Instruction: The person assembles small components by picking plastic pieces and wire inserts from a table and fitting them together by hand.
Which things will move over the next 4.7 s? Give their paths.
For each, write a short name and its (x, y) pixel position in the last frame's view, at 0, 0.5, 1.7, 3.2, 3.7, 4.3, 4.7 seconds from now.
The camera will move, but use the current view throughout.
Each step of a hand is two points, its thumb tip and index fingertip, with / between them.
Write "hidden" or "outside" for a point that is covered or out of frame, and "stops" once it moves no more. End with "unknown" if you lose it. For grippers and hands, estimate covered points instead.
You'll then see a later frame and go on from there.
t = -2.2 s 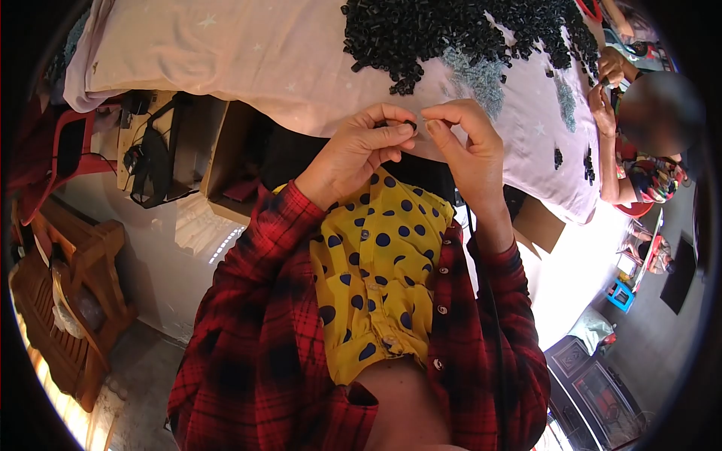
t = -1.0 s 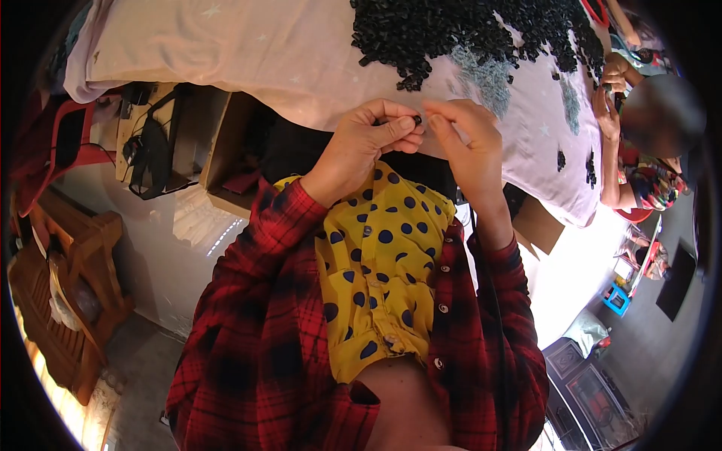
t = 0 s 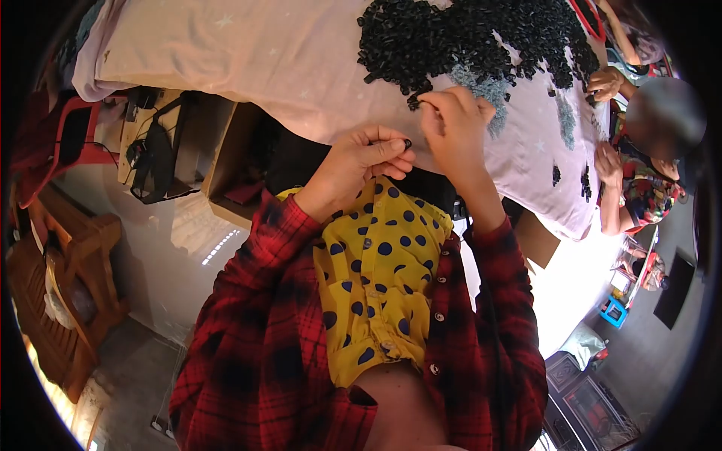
small black plastic piece: (407, 143) (417, 143) (422, 164) (424, 186) (423, 188) stops
small black plastic piece: (414, 104) (425, 140) (425, 161) (427, 186) (425, 188) stops
left hand: (397, 141)/(406, 143) (410, 143)/(415, 142) (414, 166)/(420, 163) (416, 184)/(416, 186) (413, 183)/(418, 187) (417, 183)/(420, 192) (418, 185)/(419, 194)
right hand: (426, 106)/(422, 101) (429, 142)/(428, 139) (427, 165)/(427, 164) (425, 195)/(431, 191) (420, 198)/(430, 191) (421, 205)/(428, 195) (429, 189)/(433, 195)

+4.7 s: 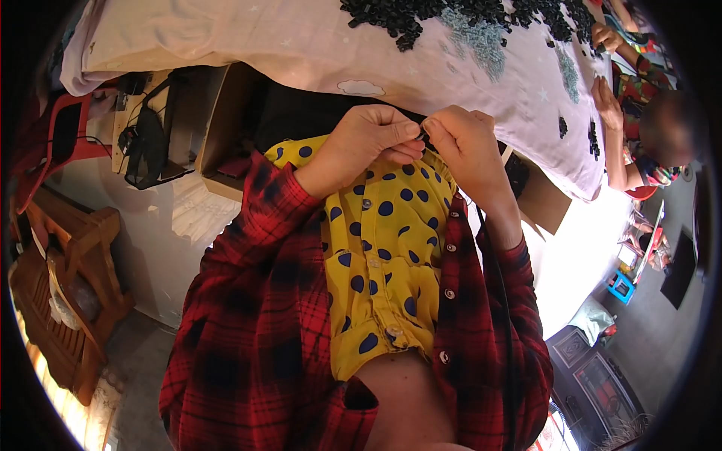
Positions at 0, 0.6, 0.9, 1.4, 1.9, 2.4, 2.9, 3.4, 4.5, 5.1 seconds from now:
small black plastic piece: (423, 130) (424, 131) (421, 130) (417, 115) (410, 113) (408, 110) (353, 76) hidden hidden hidden
small black plastic piece: (425, 131) (426, 132) (423, 131) (419, 116) (413, 115) (410, 111) hidden hidden hidden hidden
bunch of assembled black plastic pieces: hidden hidden hidden hidden hidden hidden (351, 77) hidden (261, 5) (261, 5)
left hand: (414, 121)/(417, 134) (414, 123)/(416, 136) (414, 123)/(413, 137) (409, 100)/(414, 120) (403, 104)/(405, 122) (398, 101)/(405, 109) (347, 47)/(376, 55) outside outside (373, 28)/(383, 17)
right hand: (428, 127)/(433, 134) (416, 147)/(430, 137) (416, 141)/(426, 134) (418, 124)/(422, 114) (409, 123)/(421, 124) (405, 123)/(415, 113) (426, 102)/(425, 95) (425, 102)/(423, 97) stops

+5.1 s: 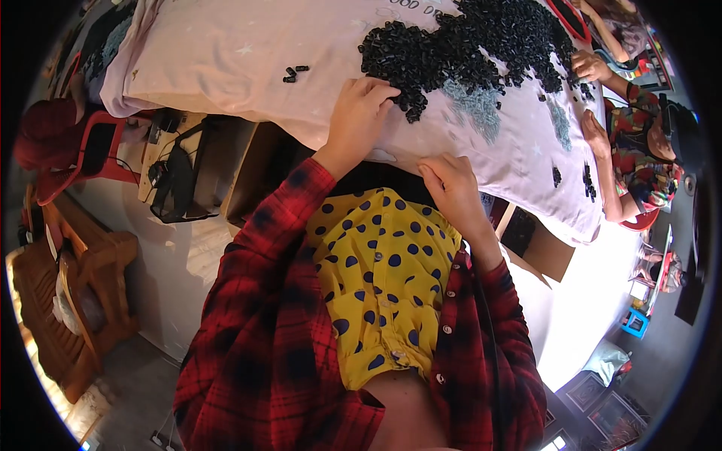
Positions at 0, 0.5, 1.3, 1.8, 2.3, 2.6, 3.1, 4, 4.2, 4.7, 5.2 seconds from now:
small black plastic piece: hidden hidden hidden hidden hidden (411, 123) (422, 140) hidden hidden hidden hidden
left hand: (387, 103)/(395, 94) (387, 110)/(393, 98) (394, 119)/(395, 110) (399, 118)/(401, 111) (394, 113)/(393, 109) (405, 126)/(402, 122) (413, 131)/(428, 137) (444, 143)/(444, 136) (442, 138)/(438, 134) (442, 130)/(436, 141) (452, 126)/(449, 121)
right hand: (426, 169)/(423, 165) (427, 169)/(425, 167) (441, 163)/(440, 159) (454, 120)/(454, 117) (462, 140)/(462, 133) (456, 141)/(457, 134) (459, 133)/(464, 129) (454, 138)/(448, 150) (454, 135)/(448, 147) (455, 141)/(455, 139) (473, 145)/(475, 141)

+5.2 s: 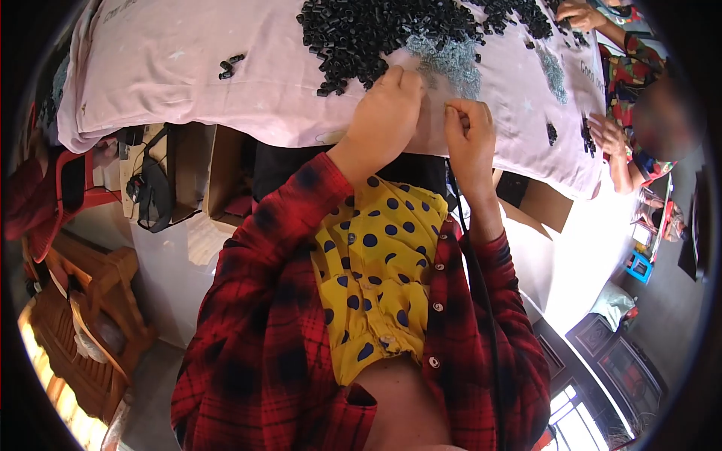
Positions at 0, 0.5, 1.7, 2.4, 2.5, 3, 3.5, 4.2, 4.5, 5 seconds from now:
left hand: (420, 93)/(417, 87) (356, 116)/(359, 109) (343, 212)/(352, 205) (341, 187)/(344, 178) (351, 174)/(354, 170) (374, 158)/(382, 144) (363, 150)/(380, 133) (363, 147)/(374, 136) (365, 146)/(374, 139) (355, 140)/(368, 135)
right hand: (449, 111)/(451, 106) (443, 112)/(442, 107) (361, 177)/(358, 174) (362, 178)/(365, 167) (369, 166)/(378, 159) (402, 142)/(402, 135) (397, 143)/(400, 140) (388, 139)/(388, 133) (385, 144)/(385, 139) (389, 145)/(376, 127)

